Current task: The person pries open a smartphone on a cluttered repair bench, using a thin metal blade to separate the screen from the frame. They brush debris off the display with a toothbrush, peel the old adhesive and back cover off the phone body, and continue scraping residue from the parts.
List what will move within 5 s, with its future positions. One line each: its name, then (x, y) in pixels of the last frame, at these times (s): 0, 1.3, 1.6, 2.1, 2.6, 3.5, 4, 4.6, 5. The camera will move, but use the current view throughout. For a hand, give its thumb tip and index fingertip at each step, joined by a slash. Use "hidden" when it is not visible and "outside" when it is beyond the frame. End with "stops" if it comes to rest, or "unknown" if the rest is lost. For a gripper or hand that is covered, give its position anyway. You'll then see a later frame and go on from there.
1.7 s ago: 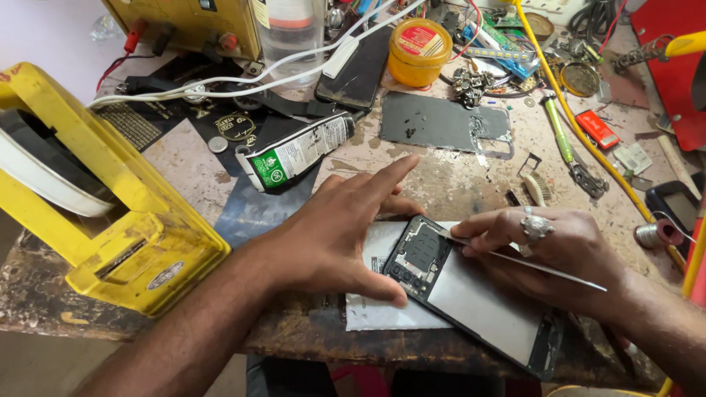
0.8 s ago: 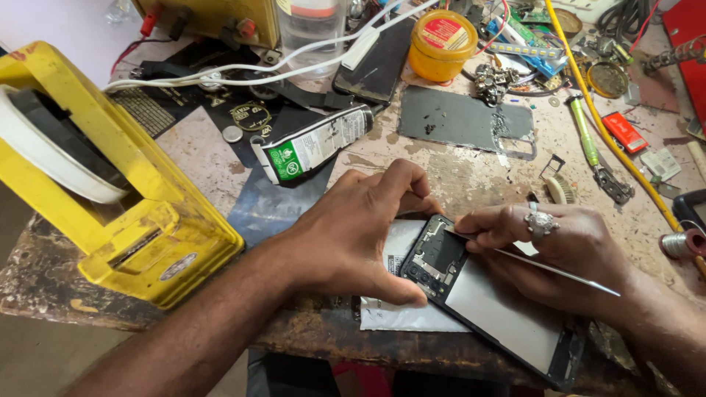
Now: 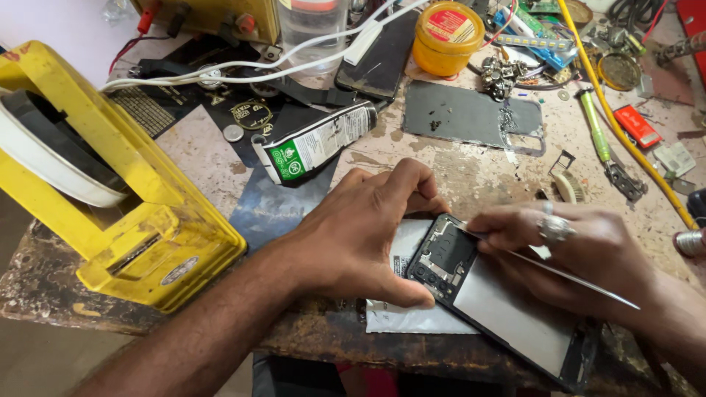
opened black smartphone: (499, 302) (495, 295) (494, 295) (494, 297) (492, 297) (485, 302) (485, 301) (482, 307) (478, 309)
thin metal blade tool: (552, 269) (543, 177) (525, 176) (506, 170) (515, 169) (485, 180) (484, 180) (474, 195) (469, 199)
left hand: (418, 309)/(427, 201) (415, 306)/(423, 196) (418, 307)/(423, 197) (418, 304)/(419, 194) (413, 303)/(416, 196) (412, 305)/(412, 194) (412, 304)/(412, 197) (414, 303)/(414, 198) (415, 303)/(418, 196)
right hand: (495, 253)/(494, 241) (486, 214)/(497, 204) (468, 201)/(490, 185) (456, 199)/(468, 187) (469, 194)/(488, 176) (452, 205)/(464, 185) (444, 217)/(458, 188) (442, 225)/(453, 197) (430, 222)/(444, 194)

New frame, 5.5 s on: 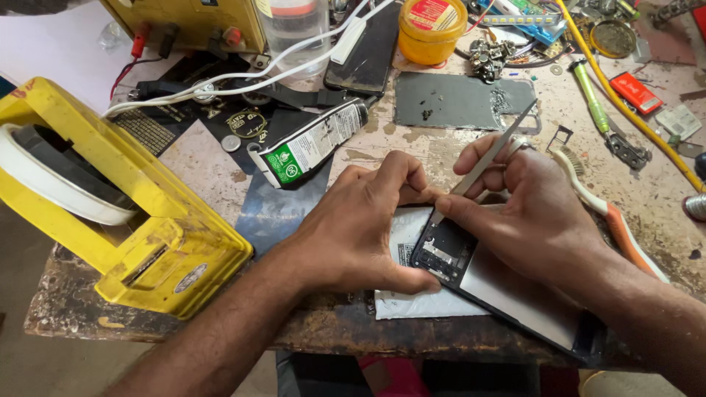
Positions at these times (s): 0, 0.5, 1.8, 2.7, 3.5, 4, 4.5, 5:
opened black smartphone: (500, 287) (494, 295) (499, 277) (490, 276) (481, 281) (474, 285) (491, 289) (501, 279)
thin metal blade tool: (485, 161) (469, 173) (515, 136) (474, 145) (465, 162) (459, 166) (453, 166) (551, 150)
left hand: (427, 294)/(419, 188) (423, 289)/(416, 187) (396, 253)/(395, 244) (437, 287)/(398, 185) (438, 286)/(402, 186) (439, 283)/(403, 186) (439, 282)/(403, 184) (400, 218)/(401, 194)
right hand: (441, 221)/(452, 187) (436, 221)/(446, 180) (471, 170)/(484, 146) (427, 188)/(449, 159) (440, 189)/(457, 168) (418, 193)/(438, 167) (419, 207)/(432, 180) (523, 168)/(536, 151)

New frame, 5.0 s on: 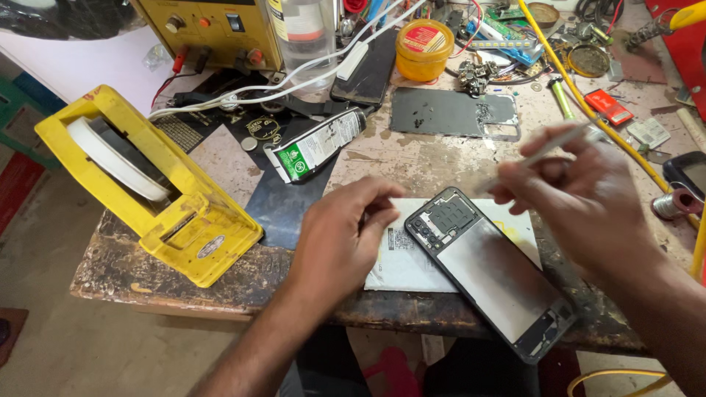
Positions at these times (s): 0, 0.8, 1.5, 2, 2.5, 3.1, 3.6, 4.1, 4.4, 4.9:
opened black smartphone: (489, 273) (458, 280) (416, 242) (419, 239) (418, 242) stops
thin metal blade tool: (535, 158) (624, 322) (630, 335) (569, 365) (530, 316) (548, 303) (554, 291) (594, 278) (583, 266) (558, 205)
left hand: (397, 217)/(398, 195) (419, 330)/(403, 267) (396, 230)/(385, 189) (476, 309)/(470, 180) (482, 311)/(461, 170) (478, 312)/(465, 179) (480, 316)/(463, 192) (480, 316)/(460, 199) stops
right hand: (510, 174)/(522, 158) (616, 316)/(597, 304) (547, 302)/(558, 291) (513, 317)/(521, 313) (515, 283)/(508, 269) (517, 273)/(520, 265) (514, 258)/(520, 254) (528, 250)/(531, 244) (529, 245)/(538, 243) (531, 225)/(536, 211)

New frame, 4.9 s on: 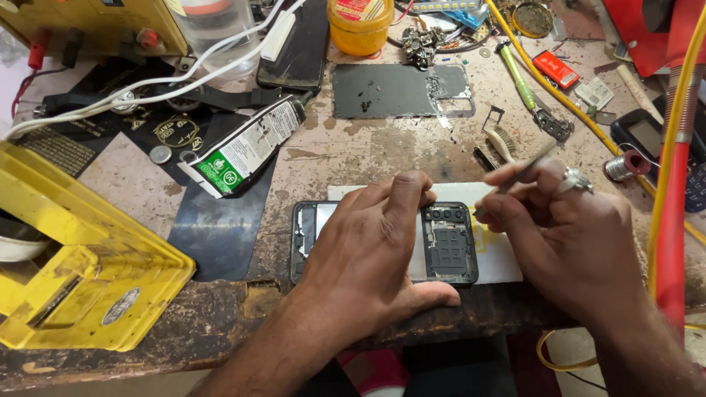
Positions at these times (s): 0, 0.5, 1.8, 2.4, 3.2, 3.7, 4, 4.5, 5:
thin metal blade tool: (516, 178) (479, 149) (541, 167) (563, 172) (537, 158) (526, 141) (541, 154) (512, 163) (483, 156)
left hand: (454, 304)/(425, 187) (461, 299)/(429, 186) (463, 294)/(427, 183) (463, 294)/(429, 181) (457, 300)/(426, 178) (458, 296)/(426, 173) (460, 298)/(429, 162) (459, 303)/(427, 146) (454, 298)/(418, 135)
right hand: (493, 201)/(496, 185) (468, 191)/(476, 165) (489, 191)/(496, 186) (492, 184)/(491, 178) (486, 183)/(505, 167) (479, 173)/(498, 153) (487, 183)/(506, 167) (467, 181)/(488, 165) (441, 184)/(457, 166)

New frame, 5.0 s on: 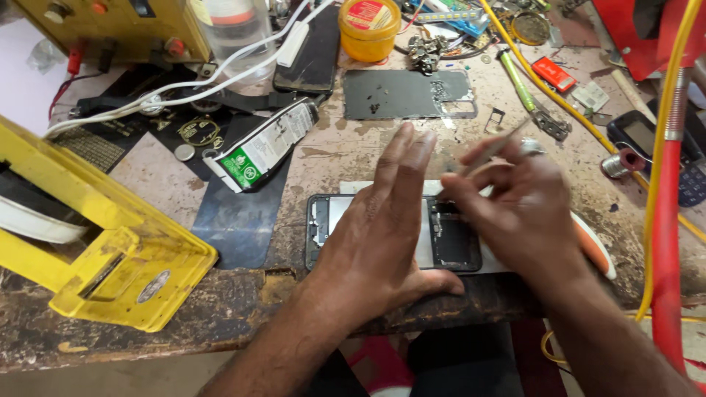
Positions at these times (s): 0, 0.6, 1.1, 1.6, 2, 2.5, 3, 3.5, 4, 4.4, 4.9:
opened black smartphone: (394, 233) (408, 232) (393, 232) (393, 227) (400, 228) (423, 226) (428, 223) (415, 225) (407, 226) (422, 215) (433, 222)
thin metal blade tool: (485, 157) (478, 158) (481, 153) (440, 141) (473, 144) (375, 149) (498, 121) (522, 165) stops
orange and white toothbrush: (585, 238) (585, 238) (585, 238) (585, 238) (585, 238) (585, 238) (585, 238) (585, 238) (542, 186) (479, 239) (425, 269)
left hand: (460, 293)/(424, 135) (468, 297)/(406, 110) (366, 222)/(285, 141) (386, 275)/(298, 188) (388, 275)/(296, 182) (394, 280)/(317, 184) (400, 273)/(320, 171) (333, 218)/(303, 204) (384, 282)/(340, 152) (396, 234)/(363, 180) (387, 232)/(386, 183)
right hand: (445, 183)/(461, 166) (426, 182)/(440, 177) (421, 173)/(443, 160) (399, 174)/(417, 158) (431, 176)/(450, 160) (356, 181)/(372, 162) (463, 162)/(460, 139) (552, 175)/(562, 154) (543, 207)/(556, 189) (496, 267)/(485, 236) (445, 285)/(433, 246)

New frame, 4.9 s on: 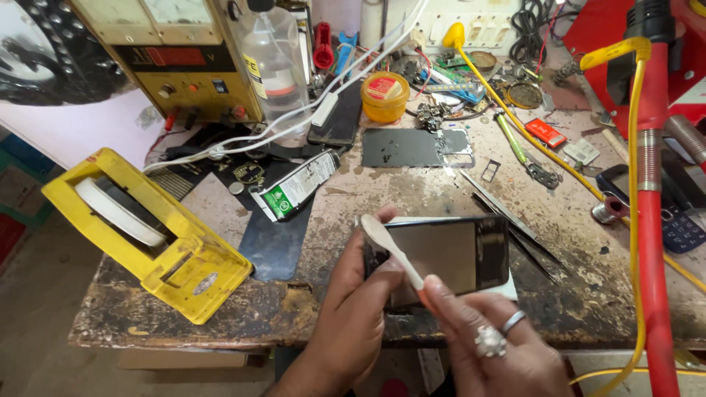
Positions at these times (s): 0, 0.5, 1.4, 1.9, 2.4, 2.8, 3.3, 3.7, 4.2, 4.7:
opened black smartphone: (439, 257) (409, 235) (402, 290) (389, 291) (399, 291) (369, 269) (376, 263) (371, 242) (369, 239) (342, 208)
orange and white toothbrush: (422, 292) (503, 230) (463, 228) (456, 266) (471, 240) (490, 224) (470, 219) (475, 207) (458, 231) (442, 254)
left hand: (395, 262)/(397, 220) (365, 246)/(367, 206) (359, 266)/(425, 244) (345, 274)/(414, 237) (353, 292)/(406, 226) (322, 279)/(373, 212) (335, 273)/(379, 205) (327, 240)/(378, 186) (324, 242)/(369, 182) (291, 195)/(340, 162)
right hand: (450, 317)/(438, 278) (504, 247)/(495, 220) (480, 254)/(465, 231) (478, 285)/(457, 256) (495, 273)/(480, 242) (513, 264)/(503, 232) (484, 257)/(477, 226) (490, 235)/(480, 214) (482, 255)/(478, 243) (449, 263)/(440, 258)

